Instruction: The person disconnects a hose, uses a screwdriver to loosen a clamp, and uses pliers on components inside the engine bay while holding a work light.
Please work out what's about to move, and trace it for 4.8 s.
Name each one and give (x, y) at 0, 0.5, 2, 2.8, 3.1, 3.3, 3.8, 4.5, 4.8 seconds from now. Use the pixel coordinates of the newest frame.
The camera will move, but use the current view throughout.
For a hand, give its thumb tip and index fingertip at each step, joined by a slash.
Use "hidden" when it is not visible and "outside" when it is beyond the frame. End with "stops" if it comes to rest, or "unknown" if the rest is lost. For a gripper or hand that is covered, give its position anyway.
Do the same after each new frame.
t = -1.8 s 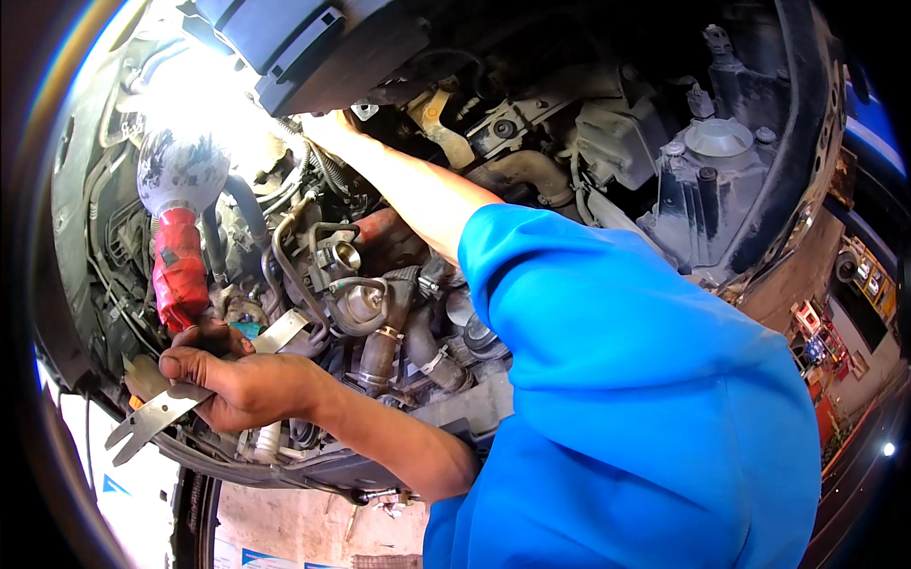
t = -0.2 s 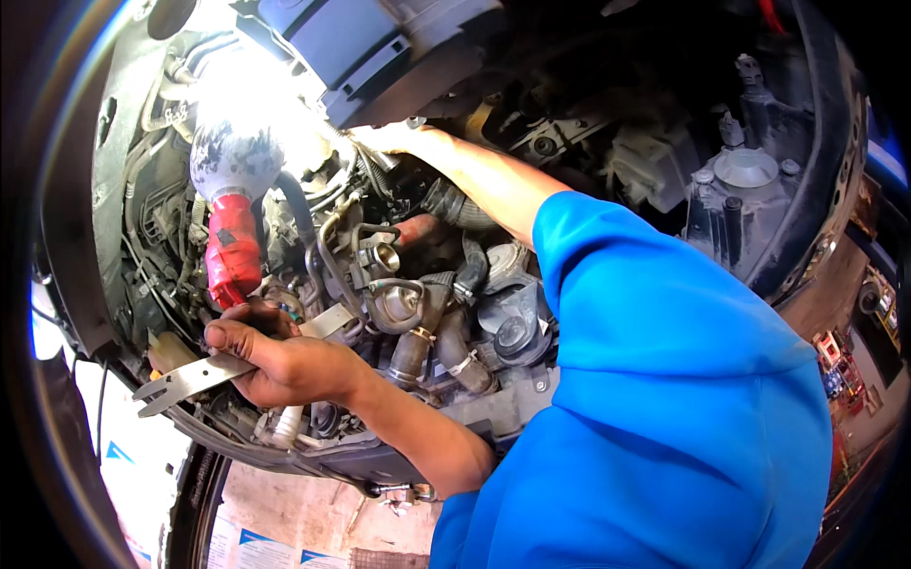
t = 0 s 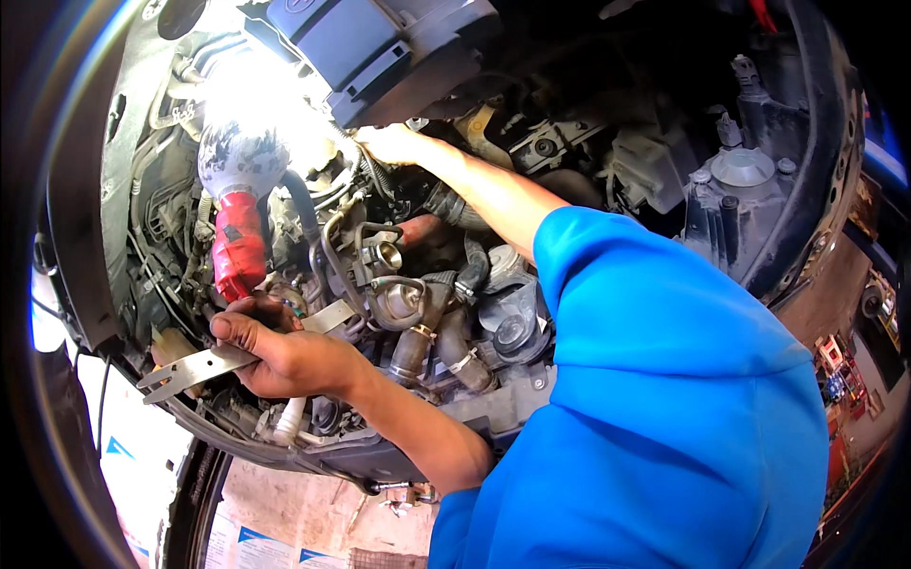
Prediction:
work light with red handle: (239, 191) (242, 184) (201, 260) (247, 373) (325, 434) (328, 465) (374, 431) (524, 324) (507, 233)
flat metal forked pry tool: (239, 354) (239, 351) (213, 369) (274, 447) (346, 499) (348, 514) (382, 462) (437, 424) (464, 305)
left hand: (205, 318)/(253, 304) (207, 316)/(257, 303) (199, 349)/(240, 314) (265, 446)/(283, 408) (334, 494)/(344, 462) (342, 515)/(348, 483) (383, 462)/(390, 444) (482, 398)/(476, 370) (498, 276)/(488, 269)
right hand: (362, 144)/(359, 141) (370, 147)/(370, 149) (391, 123)/(402, 111) (635, 335)/(628, 305) (683, 369)/(686, 352) (678, 354)/(681, 338) (675, 353)/(684, 347) (657, 360)/(658, 337) (666, 378)/(668, 352)

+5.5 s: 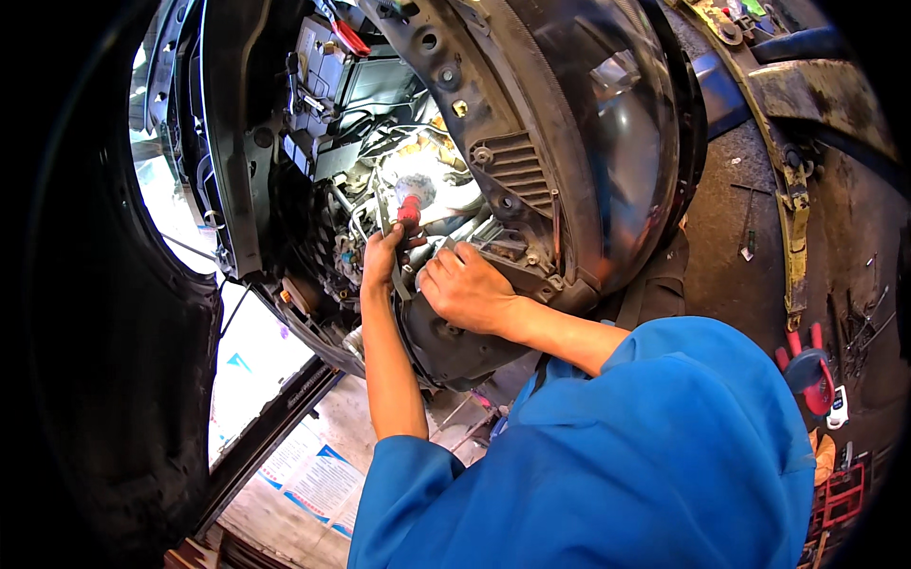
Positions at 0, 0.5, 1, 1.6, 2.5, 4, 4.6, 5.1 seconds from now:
work light with red handle: (411, 199) (424, 207) (403, 249) (341, 344) (365, 321) stops
flat metal forked pry tool: (389, 242) (393, 245) (377, 298) (367, 381) (393, 356) (381, 330) (381, 359) (381, 359)
left hand: (400, 224)/(411, 224) (404, 228)/(419, 224) (365, 274)/(383, 261) (343, 373)/(345, 355) (368, 345)/(382, 334) (384, 334)/(380, 337) (381, 364)/(373, 363) (413, 327)/(403, 323)
right hand: (439, 293)/(437, 276) (440, 292)/(437, 276) (447, 277)/(440, 265) (449, 261)/(437, 255) stops

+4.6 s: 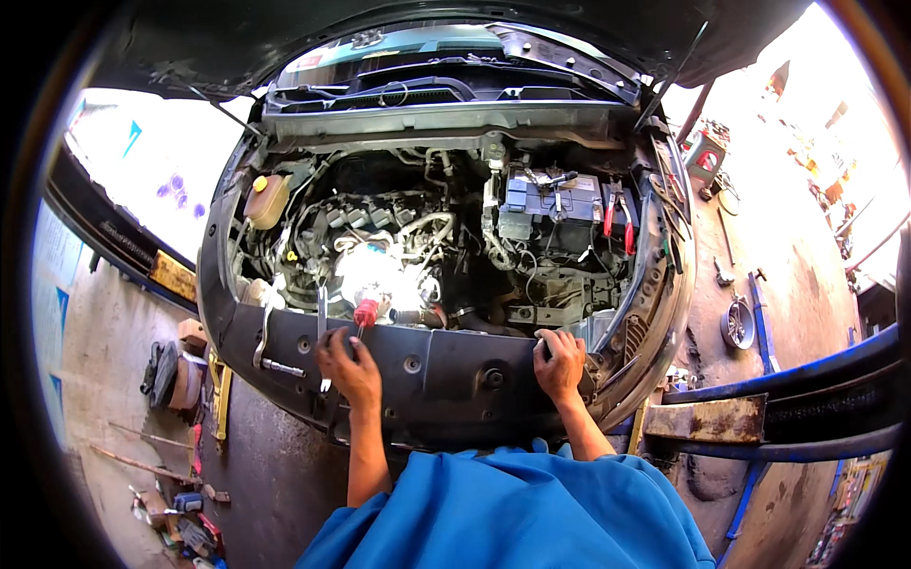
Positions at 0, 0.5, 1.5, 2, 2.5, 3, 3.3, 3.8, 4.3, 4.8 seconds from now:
black rubber coolant hose: hidden hidden hidden hidden hidden (428, 302) (438, 301) (453, 299) (467, 297) (469, 306)
left hand: (355, 339)/(346, 331) (433, 350)/(428, 339) (430, 351)/(425, 339) (430, 351)/(425, 340) (430, 350)/(426, 340) (429, 353)/(426, 344) (430, 355)/(427, 347) (429, 356)/(428, 347) (430, 353)/(427, 344) (428, 357)/(425, 351)
right hand: (544, 343)/(543, 334) (546, 341)/(544, 332) (544, 342)/(543, 331) (543, 342)/(543, 331) (543, 343)/(543, 333) (495, 308)/(491, 306) (424, 324)/(413, 316) (421, 319)/(418, 316) (491, 288)/(491, 273) (475, 274)/(488, 277)

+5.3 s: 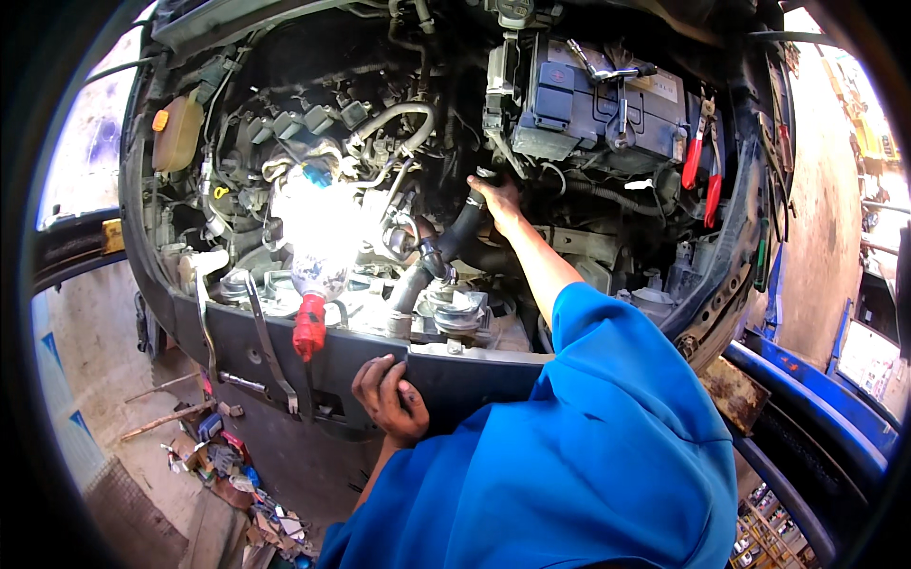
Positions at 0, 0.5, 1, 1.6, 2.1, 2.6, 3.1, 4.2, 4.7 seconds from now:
black rubber coolant hose: (458, 232) (457, 237) (447, 237) (447, 240) (443, 241) (433, 231) (424, 232) stops
right hand: (467, 177)/(486, 166) (470, 189)/(492, 178) (453, 201)/(454, 175) (452, 194)/(454, 176) (447, 203)/(451, 182) (432, 172)/(435, 178) (421, 166)/(427, 171) (416, 174)/(419, 172) (414, 176)/(420, 170)

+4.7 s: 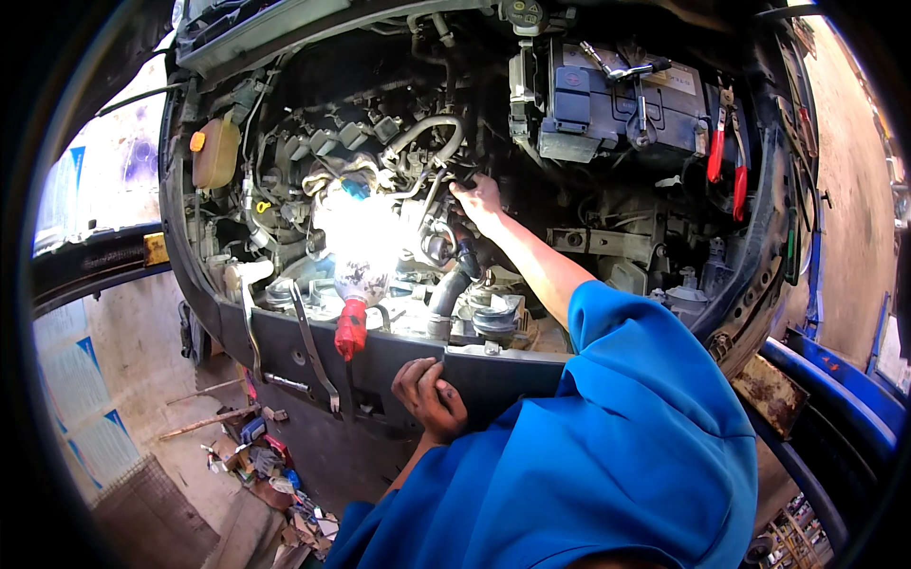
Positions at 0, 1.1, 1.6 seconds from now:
left hand: (447, 381)/(440, 365) (451, 202)/(429, 183) (449, 202)/(428, 181)
right hand: (449, 186)/(455, 180) (442, 189)/(443, 192) (440, 191)/(441, 194)

